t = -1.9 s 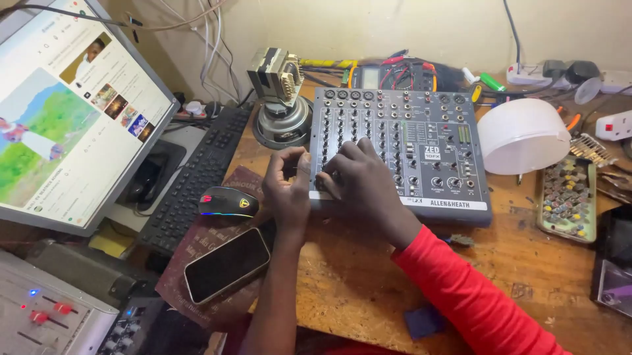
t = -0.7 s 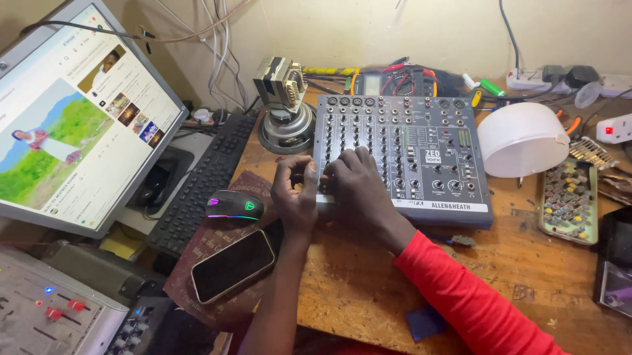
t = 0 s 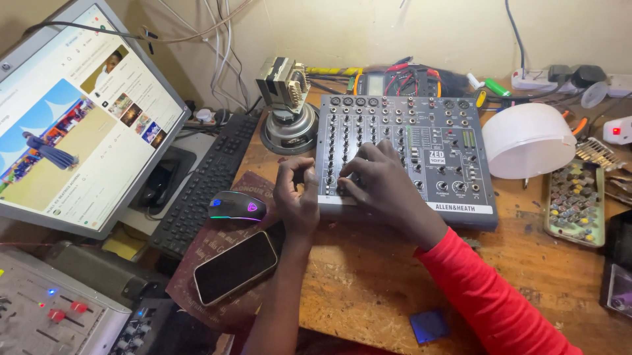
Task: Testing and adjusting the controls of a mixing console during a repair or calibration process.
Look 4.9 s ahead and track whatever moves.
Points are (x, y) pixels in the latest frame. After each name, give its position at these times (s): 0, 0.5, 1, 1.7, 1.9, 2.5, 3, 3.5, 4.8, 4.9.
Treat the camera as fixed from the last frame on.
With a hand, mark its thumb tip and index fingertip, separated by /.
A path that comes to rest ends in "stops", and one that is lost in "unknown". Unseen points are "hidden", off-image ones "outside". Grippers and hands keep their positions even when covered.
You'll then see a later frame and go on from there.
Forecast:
right hand: (340, 181)/(342, 177) (328, 180)/(328, 176) (327, 179)/(336, 177) (340, 178)/(348, 177) (338, 182)/(342, 179) (355, 181)/(361, 180) (352, 185)/(356, 184) (355, 176)/(367, 181) (378, 188)/(372, 183) (373, 185)/(377, 180)

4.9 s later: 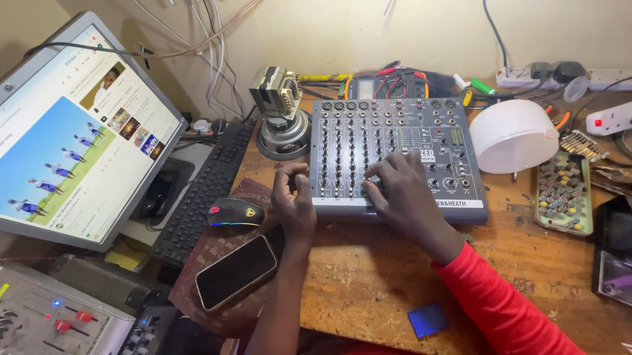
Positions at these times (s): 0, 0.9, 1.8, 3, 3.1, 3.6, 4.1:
left hand: (299, 177)/(305, 167) (300, 178)/(306, 167) (300, 178)/(305, 168) (301, 178)/(306, 168) (301, 178)/(306, 168) (300, 178)/(306, 169) (369, 209)/(378, 206)
right hand: (365, 184)/(368, 179) (378, 183)/(387, 183) (377, 184)/(391, 186) (380, 181)/(390, 180) (377, 180)/(389, 184) (390, 176)/(400, 178) (396, 182)/(398, 182)

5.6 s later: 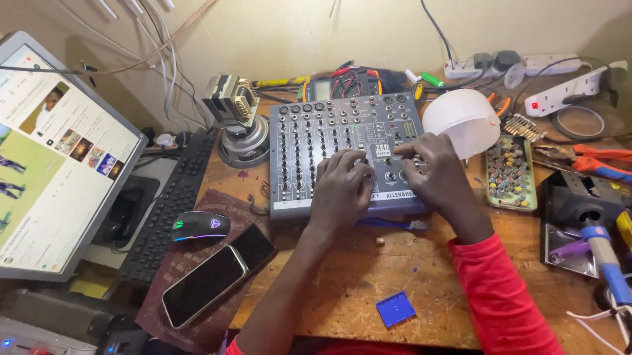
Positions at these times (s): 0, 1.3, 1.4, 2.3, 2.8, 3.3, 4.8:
left hand: (369, 179)/(371, 176) (372, 162)/(374, 162) (373, 163)/(374, 162) (393, 157)/(396, 162) (397, 156)/(390, 161) (401, 149)/(393, 147) (405, 133)/(406, 133)
right hand: (403, 164)/(395, 155) (403, 173)/(408, 170) (403, 174)/(409, 172) (417, 160)/(415, 154) (406, 164)/(404, 151) (407, 159)/(404, 153) (406, 158)/(410, 155)

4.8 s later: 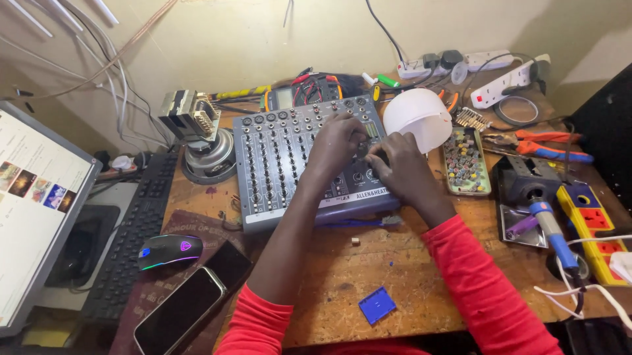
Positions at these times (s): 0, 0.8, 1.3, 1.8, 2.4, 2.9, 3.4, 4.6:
left hand: (364, 135)/(365, 135) (370, 133)/(357, 142) (364, 135)/(361, 138) (353, 141)/(364, 138) (319, 142)/(321, 132) (300, 143)/(308, 137) (317, 139)/(309, 138) (314, 136)/(308, 137)
right hand: (368, 159)/(371, 155) (494, 168)/(486, 155) (496, 181)/(480, 168) (438, 146)/(438, 145) (376, 147)/(384, 142) (378, 146)/(382, 144) (382, 146)/(383, 142) (383, 150)/(383, 145)

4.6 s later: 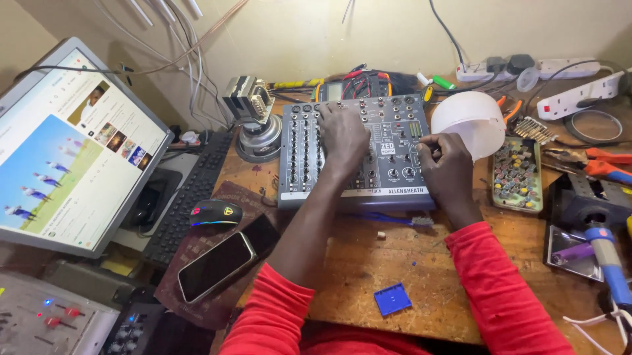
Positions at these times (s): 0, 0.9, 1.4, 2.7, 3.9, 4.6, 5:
left hand: (356, 128)/(349, 128) (357, 140)/(358, 139) (360, 138)/(360, 139) (362, 139)/(355, 142) (357, 156)/(358, 157) (362, 165)/(356, 166) (359, 168)/(360, 165)

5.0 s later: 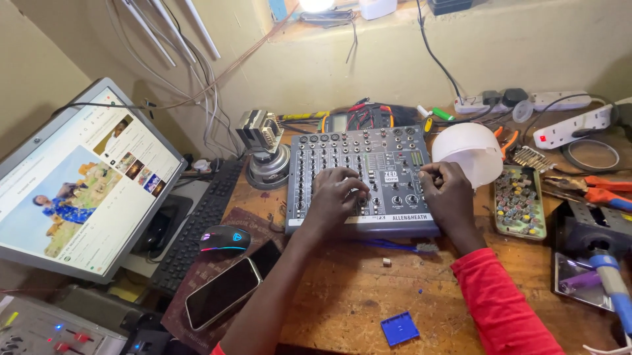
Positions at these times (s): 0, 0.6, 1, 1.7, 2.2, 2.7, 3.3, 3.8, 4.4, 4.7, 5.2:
left hand: (364, 194)/(366, 191) (364, 202)/(366, 198) (374, 204)/(378, 195) (353, 201)/(346, 182) (322, 204)/(329, 187) (320, 197)/(322, 189) (323, 198)/(324, 193) (326, 197)/(327, 191) (334, 196)/(333, 194) (335, 195)/(333, 193) (348, 186)/(340, 186)
right hand: (421, 175)/(423, 170) (423, 175)/(424, 169) (386, 207)/(390, 197) (385, 193)/(388, 187) (344, 200)/(350, 197) (343, 194)/(354, 196) (344, 194)/(353, 198) (347, 195)/(350, 196) (343, 185)/(350, 190) (344, 187)/(349, 192) (373, 162)/(375, 163)

